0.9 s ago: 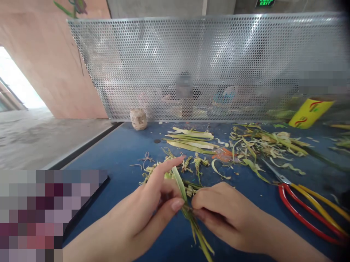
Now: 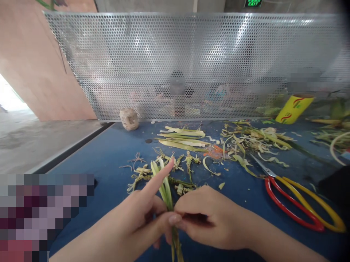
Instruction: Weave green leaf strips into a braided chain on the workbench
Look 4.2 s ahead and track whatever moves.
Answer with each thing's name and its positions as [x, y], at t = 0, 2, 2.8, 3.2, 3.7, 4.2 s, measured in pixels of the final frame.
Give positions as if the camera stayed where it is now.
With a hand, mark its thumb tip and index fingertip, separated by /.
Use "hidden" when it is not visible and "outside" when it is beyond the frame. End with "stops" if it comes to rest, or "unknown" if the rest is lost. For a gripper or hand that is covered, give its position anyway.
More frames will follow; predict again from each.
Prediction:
bunch of green leaf strips: [171, 207] [187, 170] [186, 165] [188, 171] [189, 178] [192, 177]
right hand: [180, 227]/[191, 233] [188, 187]/[193, 186] [191, 171]/[188, 171] [190, 173]/[189, 177] [191, 174]/[189, 175] [192, 168]/[188, 171]

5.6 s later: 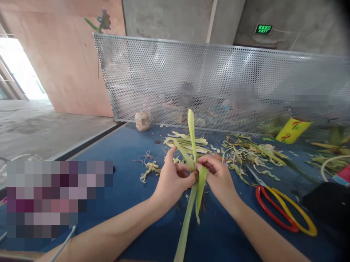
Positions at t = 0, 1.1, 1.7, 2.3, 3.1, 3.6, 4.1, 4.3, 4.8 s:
bunch of green leaf strips: [196, 171] [202, 175] [202, 176] [197, 170] [183, 160] [181, 166] [187, 160] [185, 158] [185, 161]
left hand: [198, 173]/[178, 147] [203, 175]/[179, 147] [205, 188]/[181, 158] [200, 171]/[181, 153] [184, 157]/[170, 144] [185, 163]/[170, 147] [188, 166]/[172, 146] [185, 164]/[169, 144] [180, 163]/[166, 145]
right hand: [197, 165]/[198, 169] [201, 166]/[199, 171] [204, 158]/[204, 162] [202, 159]/[203, 165] [200, 161]/[198, 176] [189, 182]/[180, 179] [192, 158]/[195, 165] [189, 160]/[192, 163] [199, 183]/[199, 186]

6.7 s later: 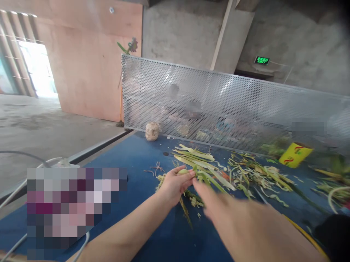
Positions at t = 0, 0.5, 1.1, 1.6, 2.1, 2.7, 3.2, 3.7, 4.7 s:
bunch of green leaf strips: [199, 172] [199, 169] [200, 169] [204, 173] [204, 172] [208, 175] [207, 172] [202, 174] [200, 182]
left hand: [192, 174]/[185, 167] [193, 173]/[186, 167] [194, 175]/[189, 166] [198, 178]/[193, 166] [199, 174]/[192, 165] [203, 186]/[192, 161] [207, 179]/[186, 158] [203, 175]/[179, 158] [207, 181]/[182, 157]

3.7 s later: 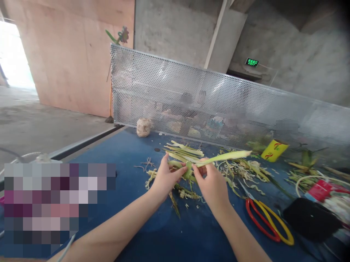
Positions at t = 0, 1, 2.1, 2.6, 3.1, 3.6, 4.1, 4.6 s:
bunch of green leaf strips: [190, 168] [188, 176] [192, 170] [190, 171] [188, 172] [187, 173] [184, 174] [187, 174]
left hand: [190, 169]/[169, 153] [194, 174]/[172, 152] [191, 171]/[171, 150] [192, 174]/[178, 155] [191, 175]/[180, 159] [191, 179]/[181, 161] stops
right hand: [194, 166]/[197, 168] [185, 165]/[185, 166] [202, 163]/[200, 161] [198, 171]/[191, 167] [196, 173]/[192, 171] [195, 171]/[194, 171] [193, 176]/[189, 175] [193, 176]/[193, 173]

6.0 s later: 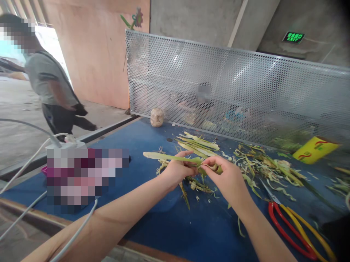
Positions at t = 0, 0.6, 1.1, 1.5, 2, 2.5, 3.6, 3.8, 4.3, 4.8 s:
bunch of green leaf strips: [198, 164] [199, 167] [199, 168] [199, 168] [198, 169] [197, 166] [194, 166] [194, 165] [194, 165] [199, 157]
left hand: [199, 173]/[195, 154] [204, 167]/[197, 152] [204, 176]/[197, 154] [203, 180]/[197, 156] [202, 174]/[199, 157] [198, 176]/[199, 155] [194, 151]/[195, 157] [200, 175]/[197, 153] unknown
right hand: [205, 166]/[203, 167] [208, 171]/[208, 173] [207, 171]/[208, 173] [206, 172]/[208, 175] [207, 174]/[206, 172] [204, 173]/[207, 174] [203, 173]/[202, 173] [204, 171]/[204, 170] [198, 176]/[197, 160] [202, 163]/[198, 149]

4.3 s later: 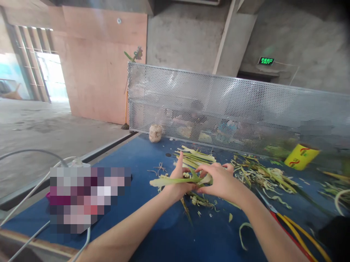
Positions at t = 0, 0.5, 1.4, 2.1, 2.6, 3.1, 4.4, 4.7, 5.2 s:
bunch of green leaf strips: [195, 179] [199, 171] [205, 172] [222, 166] [210, 162] [217, 158] [194, 166] [191, 171] [192, 171]
right hand: [200, 190]/[197, 174] [202, 177]/[197, 163] [206, 174]/[202, 166] [224, 160]/[219, 160] [208, 167]/[207, 159] [217, 157]/[219, 156] [202, 166]/[197, 163] [200, 170]/[193, 167] [194, 178]/[196, 169]

